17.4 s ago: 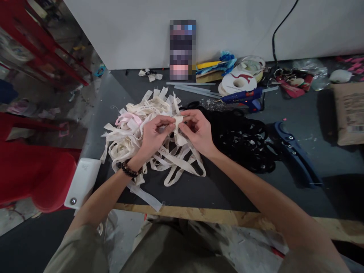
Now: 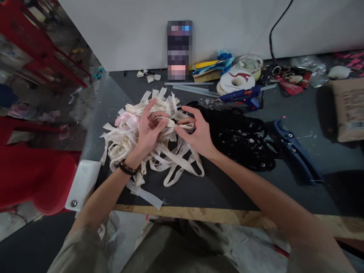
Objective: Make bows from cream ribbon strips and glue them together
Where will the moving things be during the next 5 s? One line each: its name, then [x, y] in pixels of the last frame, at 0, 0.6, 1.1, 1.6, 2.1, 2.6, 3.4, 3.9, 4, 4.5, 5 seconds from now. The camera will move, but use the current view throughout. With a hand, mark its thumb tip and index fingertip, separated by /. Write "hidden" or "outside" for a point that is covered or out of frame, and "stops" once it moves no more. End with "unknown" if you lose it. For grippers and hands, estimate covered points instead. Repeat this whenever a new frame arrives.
cream ribbon bow: [176, 125] [175, 126] [173, 124] [173, 124] [168, 123] [171, 123] [173, 122] stops
left hand: [166, 119]/[158, 98] [170, 127]/[162, 100] [171, 121]/[163, 105] [175, 127]/[167, 106] [171, 123]/[163, 114] [175, 125]/[166, 116] [173, 123]/[163, 115] [169, 118]/[163, 114] [168, 117]/[162, 114] [167, 118]/[162, 118] [160, 116]/[161, 109]
right hand: [171, 127]/[177, 109] [170, 127]/[180, 109] [175, 120]/[177, 118] [172, 123]/[177, 118] [168, 130]/[179, 104] [172, 123]/[175, 122] [166, 130]/[175, 119] [169, 125]/[177, 125] [169, 124]/[177, 125] stops

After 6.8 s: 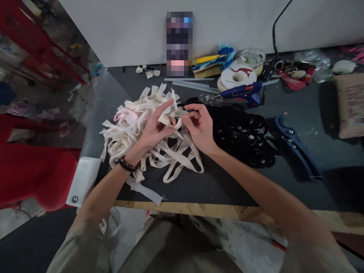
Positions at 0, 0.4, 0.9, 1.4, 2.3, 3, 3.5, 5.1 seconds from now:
cream ribbon bow: [172, 124] [169, 119] [148, 71] [144, 71] [147, 67] [139, 68] stops
left hand: [178, 127]/[173, 100] [172, 118]/[157, 92] [154, 75]/[139, 49] [147, 69]/[133, 52] [143, 70]/[147, 65] [131, 69]/[129, 63] [143, 110]/[142, 108] [146, 124]/[152, 127]
right hand: [181, 114]/[182, 109] [195, 112]/[191, 101] [194, 112]/[193, 104] [191, 112]/[191, 106] [191, 111]/[190, 108] [191, 112]/[190, 109] [190, 112]/[188, 110] [171, 124]/[181, 129]

